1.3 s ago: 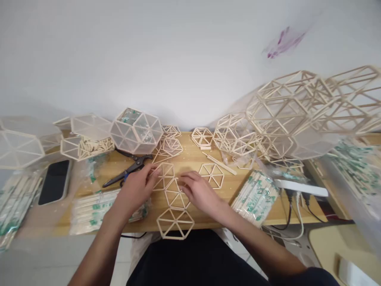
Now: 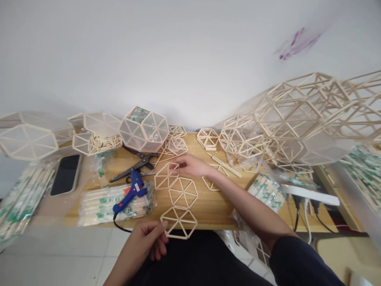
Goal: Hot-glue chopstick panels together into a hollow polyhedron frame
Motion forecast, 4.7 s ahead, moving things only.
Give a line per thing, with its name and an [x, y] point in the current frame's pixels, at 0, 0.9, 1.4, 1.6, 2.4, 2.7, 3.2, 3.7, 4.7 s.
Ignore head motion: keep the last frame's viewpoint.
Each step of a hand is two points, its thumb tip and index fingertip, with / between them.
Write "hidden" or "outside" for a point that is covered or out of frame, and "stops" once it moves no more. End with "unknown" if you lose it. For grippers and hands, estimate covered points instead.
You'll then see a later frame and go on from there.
chain of three hexagonal chopstick panels: [183, 193] [184, 196] [184, 194] [179, 187] [177, 184] stops
left hand: [170, 218]/[166, 241] [170, 224]/[169, 250] [157, 191]/[145, 213] [157, 167]/[147, 182] [185, 196]/[190, 186] [175, 198]/[191, 183] [179, 195]/[189, 184] [178, 196]/[189, 182] [132, 196]/[129, 188]
right hand: [171, 174]/[168, 169] [173, 178]/[172, 174] [190, 172]/[190, 174] [192, 176]/[194, 177] [196, 170]/[189, 169] [197, 166]/[188, 166] [194, 164]/[185, 165] [195, 165]/[186, 168] [213, 191]/[213, 189]

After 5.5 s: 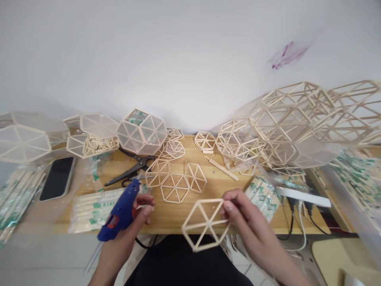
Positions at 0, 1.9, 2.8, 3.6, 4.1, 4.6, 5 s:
chain of three hexagonal chopstick panels: [175, 188] [189, 187] [189, 188] [188, 190] stops
single hexagonal chopstick panel: [207, 225] [158, 178] [185, 160] [187, 163] [185, 165] [184, 165] [182, 166]
blue hot glue gun: hidden [111, 175] [175, 148] [177, 151] stops
right hand: [226, 203]/[223, 208] [212, 195]/[213, 187] [200, 188]/[193, 185] [191, 195]/[187, 189] [190, 190]/[189, 160] [190, 187]/[185, 153] [191, 187]/[184, 152]

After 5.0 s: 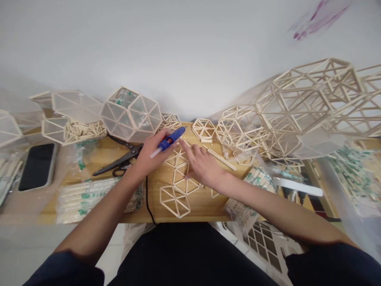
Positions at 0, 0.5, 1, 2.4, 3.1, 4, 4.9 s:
blue hot glue gun: [171, 139] [169, 139] [150, 169] [176, 163] [174, 165] stops
left hand: [177, 144]/[171, 143] [177, 144]/[169, 144] [159, 173]/[149, 177] [182, 167]/[167, 172] [181, 168]/[171, 170] [180, 169]/[171, 169] [179, 168]/[167, 172]

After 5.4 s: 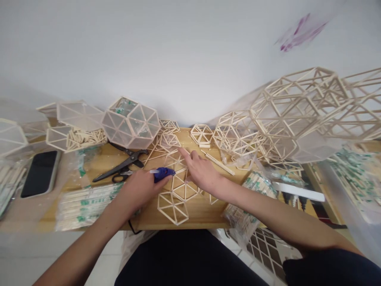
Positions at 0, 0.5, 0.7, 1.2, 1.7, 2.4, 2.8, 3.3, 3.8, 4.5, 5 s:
blue hot glue gun: [163, 173] [165, 172] [174, 170] [158, 175] [141, 155] [151, 157] stops
left hand: [171, 177]/[161, 182] [172, 177]/[164, 179] [180, 174]/[170, 176] [165, 178]/[157, 183] [155, 159]/[150, 161] [167, 160]/[160, 161] [164, 158]/[159, 162] stops

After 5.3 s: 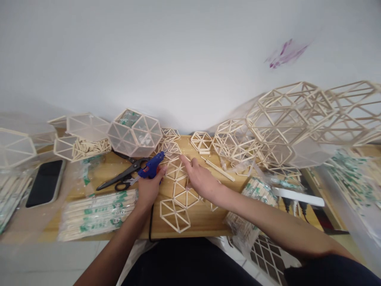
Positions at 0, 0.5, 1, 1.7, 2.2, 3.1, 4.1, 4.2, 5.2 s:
blue hot glue gun: [152, 166] [151, 166] [152, 166] [152, 167] [152, 166] [152, 165] [114, 192] [115, 196] [125, 198]
left hand: [167, 166]/[160, 171] [167, 166]/[161, 172] [167, 166]/[161, 171] [166, 166]/[160, 171] [166, 166]/[160, 172] [166, 166]/[160, 171] [125, 192]/[118, 189] [120, 201]/[116, 191] [134, 192]/[132, 180]
right hand: [191, 185]/[179, 156] [191, 185]/[179, 156] [190, 185]/[179, 156] [190, 186]/[179, 156] [190, 186]/[179, 156] [190, 186]/[179, 157] [189, 186]/[179, 156] [190, 186]/[179, 157] [187, 170]/[179, 157]

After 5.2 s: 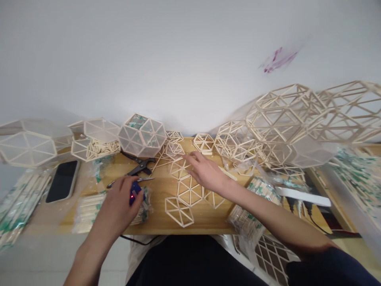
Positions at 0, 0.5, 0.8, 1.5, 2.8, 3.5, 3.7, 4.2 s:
translucent-covered polyhedron holding wrappers: [142, 136] [142, 136] [143, 136] [174, 137] [179, 138] stops
single hexagonal chopstick panel: [204, 142] [204, 142] [204, 142] [204, 142] [204, 142] [205, 146] [206, 149] [198, 183]
left hand: [142, 189]/[139, 178] [147, 148]/[133, 130] [152, 142]/[139, 129] [177, 151]/[172, 131] [172, 150]/[168, 133] [140, 190]/[141, 188] [138, 192]/[139, 189] [157, 185]/[161, 179]
right hand: [190, 169]/[183, 157] [191, 169]/[184, 155] [191, 170]/[184, 155] [192, 170]/[187, 158] [203, 157]/[198, 156] [204, 152]/[202, 151] [209, 149]/[207, 149] [215, 171]/[216, 172]

